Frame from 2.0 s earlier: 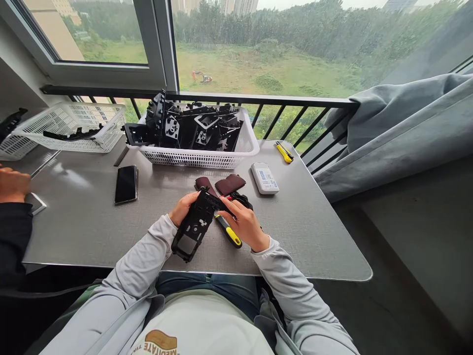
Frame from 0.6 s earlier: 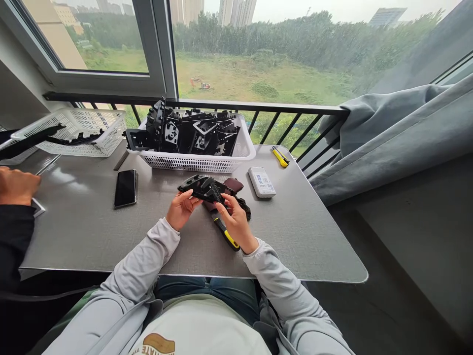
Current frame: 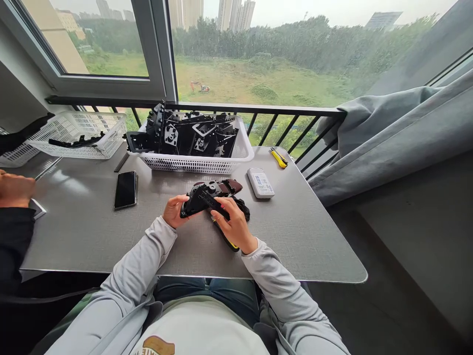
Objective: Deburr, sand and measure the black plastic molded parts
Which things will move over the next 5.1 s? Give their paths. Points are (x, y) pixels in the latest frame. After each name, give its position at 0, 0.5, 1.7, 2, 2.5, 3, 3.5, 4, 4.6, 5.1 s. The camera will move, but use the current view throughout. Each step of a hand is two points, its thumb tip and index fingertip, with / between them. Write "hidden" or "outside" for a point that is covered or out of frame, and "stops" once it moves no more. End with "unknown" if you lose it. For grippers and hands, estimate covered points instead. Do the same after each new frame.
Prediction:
black plastic molded frame: (200, 199) (203, 195) (188, 186) (188, 187) (185, 194) (186, 198) (185, 202) (184, 204) (201, 213) (210, 226)
black caliper: (218, 207) (223, 202) (227, 201) (227, 201) (228, 198) (228, 198) (228, 199) (227, 199) (231, 202) (228, 206)
left hand: (190, 198)/(195, 195) (199, 208)/(204, 197) (207, 211)/(205, 198) (196, 199)/(200, 188) (203, 200)/(199, 197) (209, 205)/(206, 201) (208, 207)/(206, 201) (206, 207)/(206, 201) (218, 212)/(220, 206) (202, 199)/(214, 204)
right hand: (213, 211)/(212, 199) (219, 206)/(217, 196) (224, 206)/(224, 193) (224, 205)/(224, 193) (224, 203)/(225, 194) (225, 204)/(224, 194) (224, 205)/(222, 194) (222, 205)/(221, 196) (229, 197)/(221, 190) (225, 208)/(215, 198)

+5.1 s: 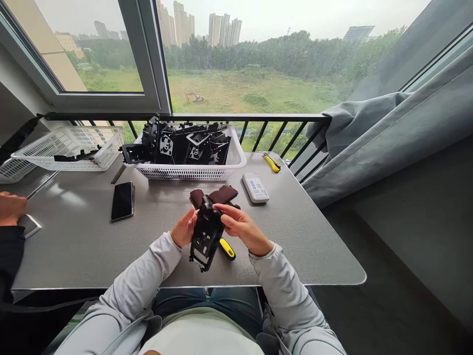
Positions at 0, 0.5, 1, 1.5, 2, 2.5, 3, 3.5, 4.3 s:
black plastic molded frame: (206, 234) (201, 215) (203, 216) (205, 217) (194, 220) (196, 224) (197, 226) (195, 231) (203, 221)
black caliper: (220, 213) (222, 207) (221, 207) (222, 207) (240, 201) (251, 212) stops
small red stamp: (216, 210) (216, 210) (216, 210) (216, 210) (216, 210) (217, 210) (211, 213) (201, 220) (223, 209)
left hand: (198, 206)/(210, 211) (191, 198)/(196, 194) (193, 200)/(198, 196) (194, 202)/(200, 197) (185, 197)/(194, 200) (195, 199)/(199, 206) (200, 203)/(198, 207) (204, 208)/(199, 209) (210, 223)/(210, 209)
right hand: (220, 215)/(211, 205) (218, 211)/(219, 199) (218, 210)/(219, 199) (219, 210)/(219, 199) (237, 206)/(239, 198) (222, 214)/(218, 212) (212, 212)/(210, 212) (204, 219)/(199, 219) (222, 207)/(221, 202)

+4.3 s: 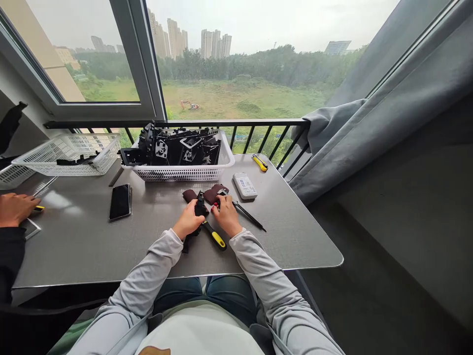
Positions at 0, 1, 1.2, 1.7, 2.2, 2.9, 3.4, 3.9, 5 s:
black plastic molded frame: (197, 217) (373, 329) (350, 334) hidden hidden hidden hidden hidden hidden
black plastic molded bezel: (190, 144) (190, 144) (190, 144) (190, 144) (190, 144) (186, 149) (181, 152) (181, 204) (182, 210)
black caliper: (242, 209) (242, 209) (242, 209) (242, 209) (242, 209) (242, 209) (242, 209) (242, 209) (234, 190)
left hand: (203, 218)/(203, 205) (348, 333)/(365, 319) (339, 343)/(353, 324) (340, 299)/(356, 280) (211, 191)/(214, 180) (186, 165)/(184, 163) (168, 151)/(177, 153) (168, 186)/(186, 184) (170, 192)/(186, 195)
right hand: (215, 205)/(213, 200) (376, 327)/(361, 321) (348, 330)/(356, 335) (353, 284)/(348, 278) (216, 188)/(210, 185) (182, 159)/(182, 154) (186, 160)/(180, 162) (199, 238)/(194, 243) (231, 194)/(227, 189)

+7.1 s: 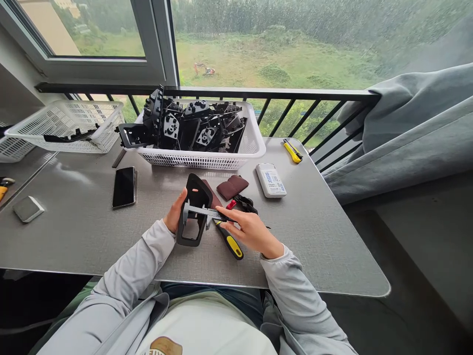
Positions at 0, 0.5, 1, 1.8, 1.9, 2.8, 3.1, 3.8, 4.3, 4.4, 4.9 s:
black plastic molded bezel: (194, 210) (193, 210) (194, 210) (191, 207) (187, 205) (182, 201) (182, 202) (189, 207) (188, 211) stops
black caliper: (216, 214) (215, 217) (214, 219) (213, 225) (209, 232) (207, 235) (207, 236) (219, 213) stops
left hand: (186, 187)/(201, 191) (185, 187)/(200, 192) (185, 189)/(200, 190) (178, 183)/(194, 187) (172, 181)/(191, 184) (163, 179)/(187, 180) (164, 179)/(188, 181) (179, 180)/(196, 186) (187, 183)/(200, 192) stops
right hand: (221, 222)/(215, 208) (221, 225)/(212, 211) (221, 227)/(212, 211) (215, 233)/(212, 215) (211, 239)/(210, 226) (213, 242)/(208, 230) (213, 241)/(207, 230) (220, 222)/(218, 208) stops

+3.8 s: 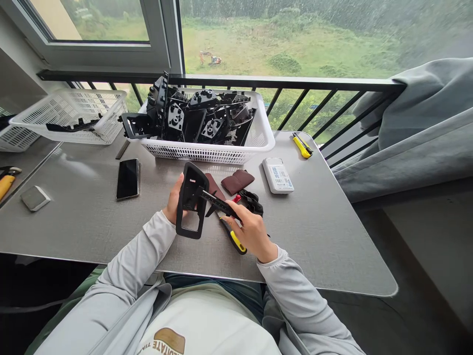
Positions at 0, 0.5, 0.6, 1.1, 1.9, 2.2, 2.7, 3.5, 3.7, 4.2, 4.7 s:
black plastic molded bezel: (192, 200) (192, 204) (192, 205) (192, 205) (192, 205) (192, 205) (194, 201) (175, 187) stops
left hand: (183, 173)/(200, 180) (191, 176)/(204, 186) (192, 177)/(205, 186) (193, 178)/(204, 187) (193, 177)/(203, 186) (193, 177)/(203, 186) (187, 176)/(199, 181) (150, 180)/(165, 170) stops

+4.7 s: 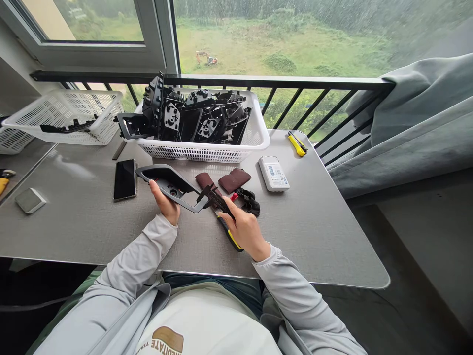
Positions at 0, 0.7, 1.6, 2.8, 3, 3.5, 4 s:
black plastic molded bezel: (174, 187) hidden (203, 210) (208, 201) (221, 212) (214, 212) (177, 211)
black caliper: (220, 203) (217, 208) (229, 203) (245, 212) (265, 228) (267, 231) (239, 239)
right hand: (220, 212)/(220, 196) (217, 219)/(215, 200) (224, 209)/(224, 195) (237, 214)/(240, 195) (258, 230)/(260, 208) (260, 233)/(265, 213) (234, 243)/(238, 224)

